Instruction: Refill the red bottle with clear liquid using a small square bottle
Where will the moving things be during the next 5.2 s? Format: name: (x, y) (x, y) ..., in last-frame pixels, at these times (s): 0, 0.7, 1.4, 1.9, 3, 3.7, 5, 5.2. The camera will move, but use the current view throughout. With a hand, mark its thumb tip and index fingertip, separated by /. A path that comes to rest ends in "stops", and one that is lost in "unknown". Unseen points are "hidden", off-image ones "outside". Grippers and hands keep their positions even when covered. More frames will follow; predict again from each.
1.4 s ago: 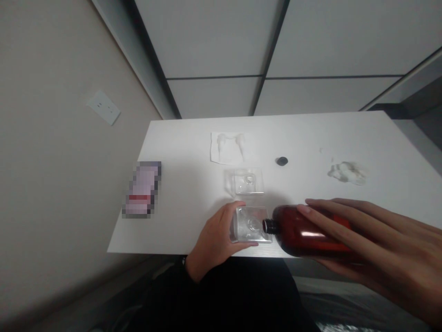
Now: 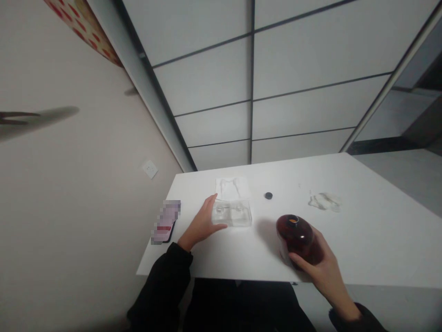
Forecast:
large red bottle: (297, 238) (298, 240) (276, 229) (274, 225) (276, 226) (273, 225) (273, 222) (272, 221)
clear square bottle: (222, 213) (226, 224) (227, 230) stops
clear square bottle: (240, 213) (246, 227) (249, 233) stops
left hand: (226, 226)/(220, 196) (239, 242)/(234, 204) (243, 254)/(236, 212) (243, 254)/(237, 216) (243, 255)/(230, 207) (243, 253)/(232, 207) (242, 251)/(238, 217) (243, 250)/(239, 219)
right hand: (288, 247)/(297, 223) (289, 247)/(298, 223) (280, 238)/(270, 211) (281, 235)/(266, 210) (282, 232)/(270, 215) (282, 229)/(260, 211) stops

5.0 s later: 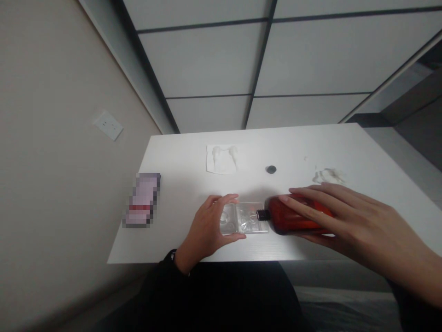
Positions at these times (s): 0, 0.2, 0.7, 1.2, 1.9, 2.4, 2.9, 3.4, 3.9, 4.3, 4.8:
left hand: (241, 235)/(239, 199) (242, 235)/(241, 202) (243, 235)/(241, 211) (241, 236)/(236, 205) (248, 245)/(235, 196) (190, 211)/(179, 237) (193, 219)/(179, 242) stops
right hand: (308, 220)/(281, 197) (310, 220)/(281, 196) (313, 219)/(284, 198) (312, 221)/(286, 199) (314, 219)/(285, 199) (313, 218)/(285, 200) (317, 219)/(285, 200) (324, 217)/(287, 200) stops

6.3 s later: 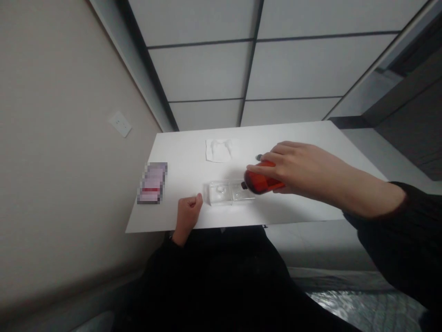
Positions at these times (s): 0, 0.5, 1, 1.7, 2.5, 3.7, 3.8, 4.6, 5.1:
large red bottle: (261, 177) (255, 179) (251, 180) (251, 181) (265, 176) (261, 168) (259, 166) (257, 163) (257, 163)
clear square bottle: (220, 192) (220, 192) (220, 192) (220, 192) (220, 192) (220, 181) (220, 177) (219, 171) (221, 169)
clear square bottle: (242, 191) (242, 191) (242, 191) (242, 191) (242, 191) (236, 181) (235, 177) (234, 171) (234, 171)
left hand: (200, 194)/(189, 208) (202, 194)/(189, 209) (202, 195)/(189, 209) (204, 195)/(190, 209) (202, 195)/(189, 209) (225, 193)/(227, 165) (225, 188)/(226, 161) (237, 180)/(237, 164) (233, 178)/(235, 161)

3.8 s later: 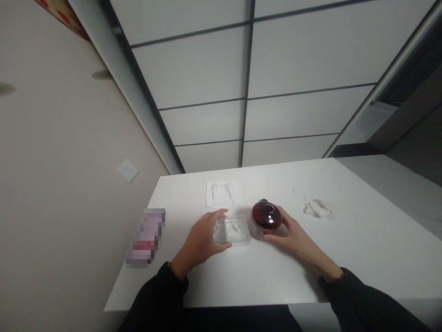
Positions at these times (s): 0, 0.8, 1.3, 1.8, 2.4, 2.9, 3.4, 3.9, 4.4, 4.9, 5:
clear square bottle: (221, 231) (220, 224) (222, 222) (218, 223) stops
clear square bottle: (239, 231) (237, 222) stops
black bottle cap: (263, 200) hidden hidden hidden (268, 204) (274, 200) (266, 208) stops
left hand: (227, 245)/(227, 212) (240, 236)/(239, 216) (236, 234)/(237, 212) (230, 239)/(229, 203) (225, 237)/(227, 204) stops
right hand: (261, 234)/(261, 206) (281, 197)/(276, 196) (276, 195)/(273, 192) (262, 207)/(256, 203) (262, 204)/(264, 200) (271, 200)/(275, 194) (261, 208)/(263, 207) (262, 210)/(260, 209) (266, 208)/(255, 199) (261, 210)/(262, 196) (259, 211)/(258, 197)

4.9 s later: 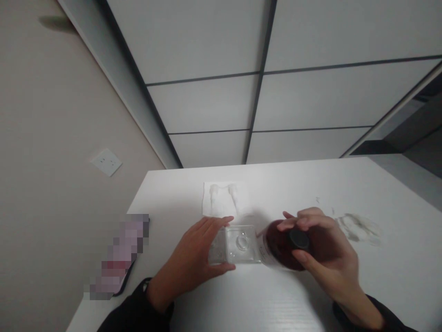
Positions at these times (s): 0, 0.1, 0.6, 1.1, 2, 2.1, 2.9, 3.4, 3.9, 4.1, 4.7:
large red bottle: (283, 244) (283, 245) (283, 246) (282, 245) (282, 236) (281, 235) (280, 235) (282, 235) stops
white spray pump top: (213, 191) (213, 191) (213, 191) (213, 191) hidden hidden (203, 240) (206, 240) (207, 244) (207, 242) (210, 241)
left hand: (227, 266)/(233, 222) (227, 265)/(233, 222) (228, 266)/(227, 211) (229, 267)/(225, 207) (222, 190)/(214, 184) (225, 193)/(217, 188) (213, 245)/(205, 232) (215, 253)/(211, 226) (222, 262)/(203, 206) (223, 261)/(193, 201) (225, 261)/(218, 232)
right hand: (291, 246)/(294, 223) (286, 247)/(285, 221) (290, 245)/(287, 235) (289, 245)/(280, 234) (331, 212)/(286, 212) (335, 213)/(289, 214) (327, 212)/(293, 213) (318, 210)/(289, 215) (311, 208)/(288, 215) stops

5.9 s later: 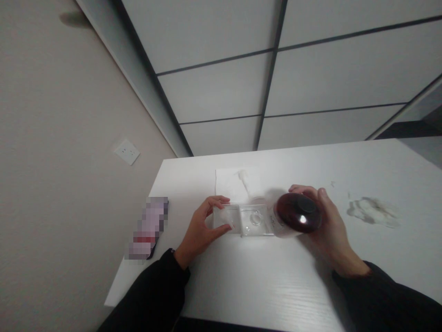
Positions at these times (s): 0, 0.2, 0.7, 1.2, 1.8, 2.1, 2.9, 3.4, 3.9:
white spray pump top: (242, 176) (242, 176) (242, 176) (242, 176) (242, 176) (242, 176) (258, 199) (256, 216) hidden
left hand: (233, 225)/(222, 212) (227, 223)/(230, 213) (226, 224)/(230, 214) (229, 223)/(229, 215) (237, 255)/(229, 205) (226, 183)/(225, 179) (265, 207)/(262, 192) (260, 223)/(264, 214) (255, 225)/(280, 193)
right hand: (320, 186)/(295, 197) (321, 187)/(295, 197) (321, 187)/(294, 198) (319, 188)/(292, 198) (323, 188)/(288, 199) (334, 187)/(294, 197) (327, 185)/(295, 196) stops

